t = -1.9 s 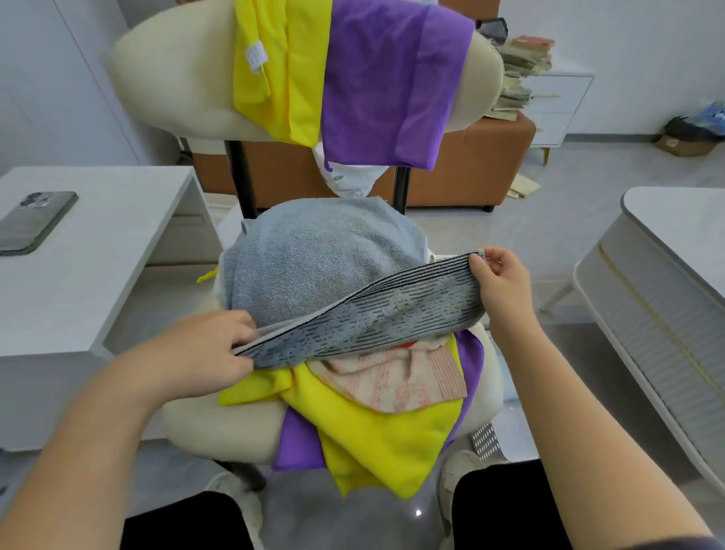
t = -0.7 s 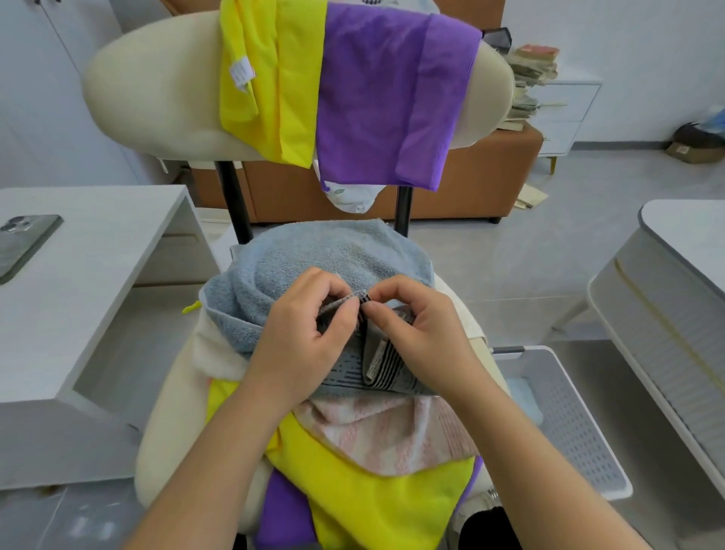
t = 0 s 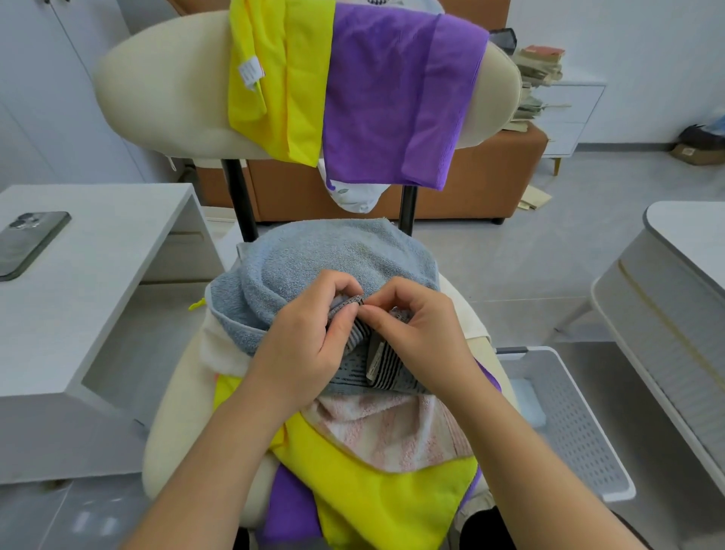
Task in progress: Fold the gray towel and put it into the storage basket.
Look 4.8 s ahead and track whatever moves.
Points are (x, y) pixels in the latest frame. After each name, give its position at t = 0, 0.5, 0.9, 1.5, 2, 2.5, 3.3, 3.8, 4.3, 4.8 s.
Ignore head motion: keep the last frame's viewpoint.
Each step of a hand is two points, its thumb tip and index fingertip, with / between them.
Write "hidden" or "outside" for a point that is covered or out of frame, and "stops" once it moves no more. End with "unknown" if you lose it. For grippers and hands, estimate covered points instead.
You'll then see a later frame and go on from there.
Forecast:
gray towel with striped border: (331, 278) (341, 289) (343, 289) (369, 313) (357, 92) (366, 286) (375, 237) (349, 321) (345, 382) (351, 365)
left hand: (357, 303)/(364, 292) (348, 304)/(356, 300) (355, 306)/(364, 295) (254, 277)/(261, 269) outside unknown
right hand: (357, 309)/(364, 313) (409, 294)/(431, 327) (428, 339)/(420, 342) (523, 293)/(532, 294) outside unknown

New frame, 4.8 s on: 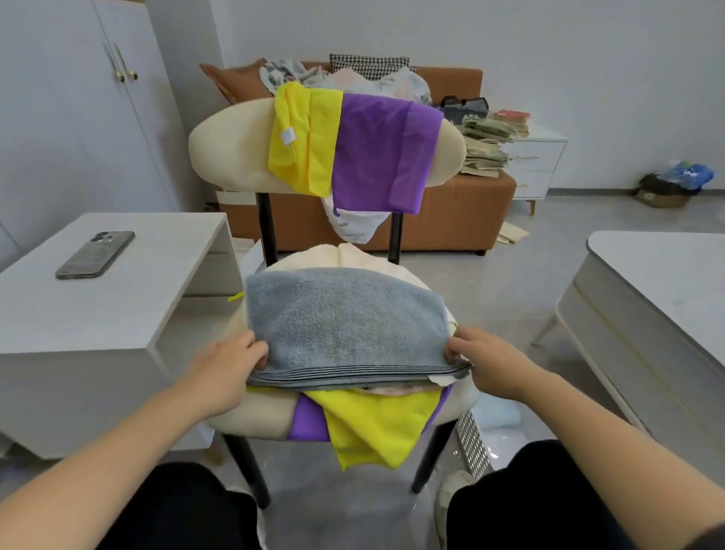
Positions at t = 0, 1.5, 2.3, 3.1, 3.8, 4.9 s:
gray towel with striped border: (351, 327) (340, 328) (368, 318) (367, 331) (375, 332) (431, 324)
left hand: (236, 370)/(259, 365) (260, 277)/(262, 283) (318, 266)/(323, 284) (355, 258)/(349, 257) (343, 301)/(327, 301) (414, 296)/(417, 301)
right hand: (480, 363)/(454, 361) (321, 306)/(333, 271) (335, 292)/(321, 292) (351, 311)/(349, 310) (360, 318)/(365, 284) (435, 298)/(426, 298)

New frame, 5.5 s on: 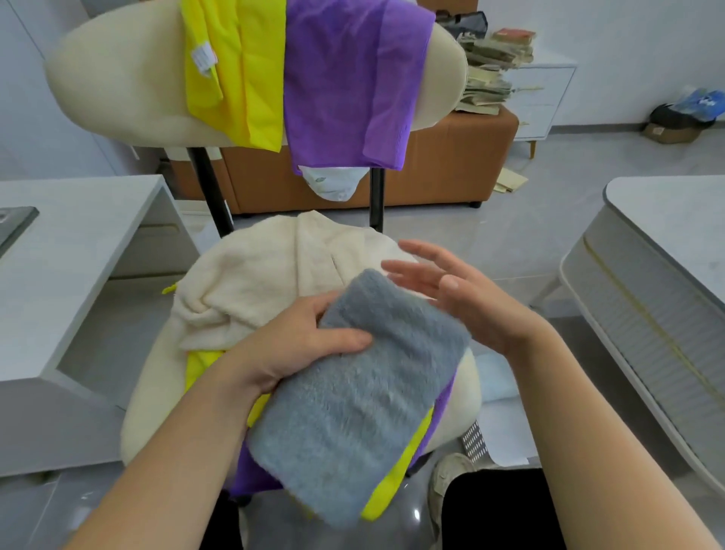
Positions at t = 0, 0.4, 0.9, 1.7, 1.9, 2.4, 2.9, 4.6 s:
gray towel with striped border: (357, 397) (361, 383) (349, 303) (343, 299) (354, 309) (329, 299) (356, 328) (523, 410)
left hand: (372, 343)/(385, 314) (368, 347)/(354, 320) (293, 263)/(309, 266) (292, 265)/(281, 267) (322, 295)/(309, 261) (278, 259)/(295, 275) (313, 299)/(305, 267) (488, 394)/(460, 393)
right hand: (429, 280)/(394, 250) (391, 319)/(379, 307) (400, 267)/(387, 276) (399, 256)/(390, 269) (385, 269)/(375, 299) (365, 282)/(381, 255) (376, 292)/(359, 308) (562, 398)/(560, 393)

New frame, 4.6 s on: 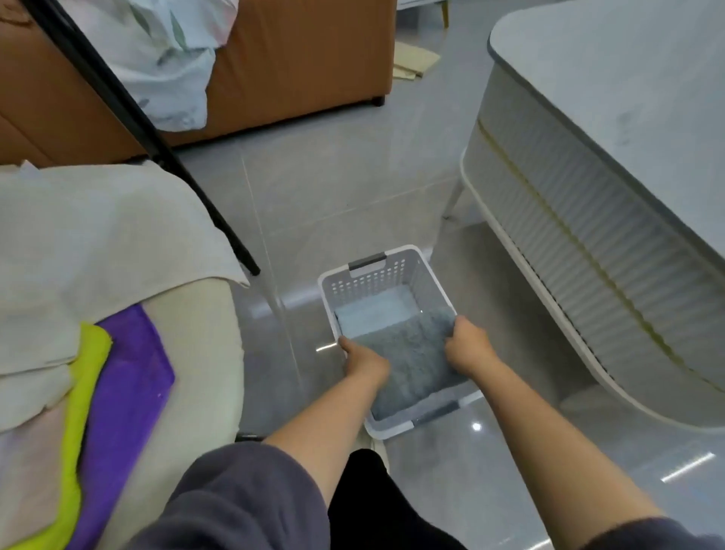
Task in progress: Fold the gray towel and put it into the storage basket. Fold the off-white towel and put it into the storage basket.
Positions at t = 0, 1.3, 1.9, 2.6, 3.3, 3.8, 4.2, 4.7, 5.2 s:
gray towel with striped border: (410, 361) (407, 368) (372, 406) stops
off-white towel with red band: (96, 255) (96, 255) (96, 255) (149, 250) (135, 241) (116, 241) (112, 246) (131, 249) (164, 222)
left hand: (367, 351)/(339, 354) (382, 384)/(381, 364) outside outside outside outside outside outside unknown
right hand: (451, 338)/(453, 328) (425, 356)/(417, 340) (147, 264)/(146, 224) outside outside outside outside outside unknown

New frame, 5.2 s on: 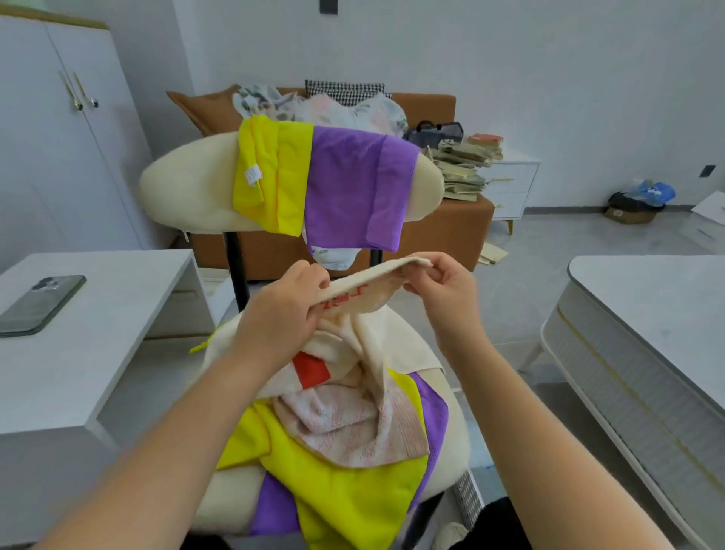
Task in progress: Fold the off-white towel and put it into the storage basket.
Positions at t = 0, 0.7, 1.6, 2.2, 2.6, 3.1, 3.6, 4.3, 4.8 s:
off-white towel with red band: (334, 329) (334, 222) outside (343, 236) (330, 391) (326, 392) (315, 384) (325, 385) (320, 381)
left hand: (325, 298)/(324, 288) (197, 69)/(214, 86) unknown
right hand: (402, 271)/(402, 263) (549, 35)/(535, 25) unknown

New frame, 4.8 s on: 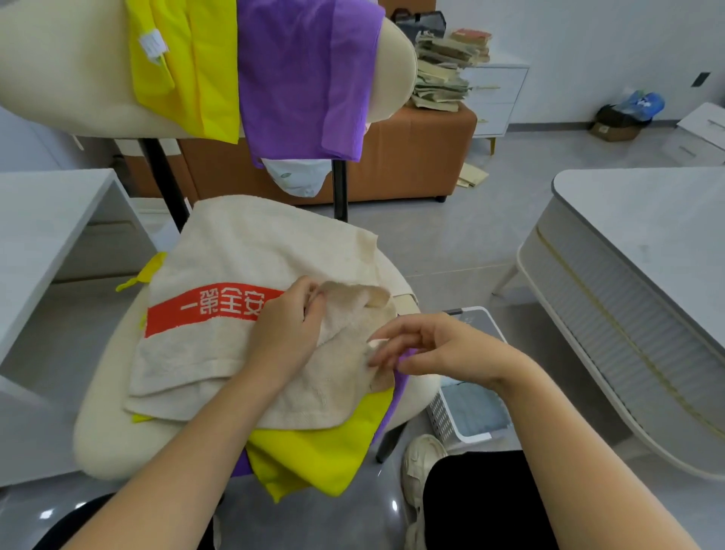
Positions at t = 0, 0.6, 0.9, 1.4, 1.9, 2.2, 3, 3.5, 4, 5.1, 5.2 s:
off-white towel with red band: (266, 315) (250, 296) (250, 299) (250, 298) (268, 282) (281, 278) (265, 277) (268, 273) (239, 67) (225, 71) (237, 166)
left hand: (323, 289)/(323, 304) (320, 277)/(325, 296) (319, 287)/(324, 308) (325, 288)/(325, 286) (312, 313)/(303, 323) (240, 317)/(231, 325) (137, 282)/(143, 279) (139, 271)/(133, 269) outside unknown
right hand: (404, 370)/(372, 352) (332, 269)/(335, 274) (333, 271)/(333, 276) (341, 278)/(337, 266) (386, 250)/(369, 248) (410, 249)/(393, 243) (413, 257)/(398, 250) (414, 254)/(407, 248) outside outside outside

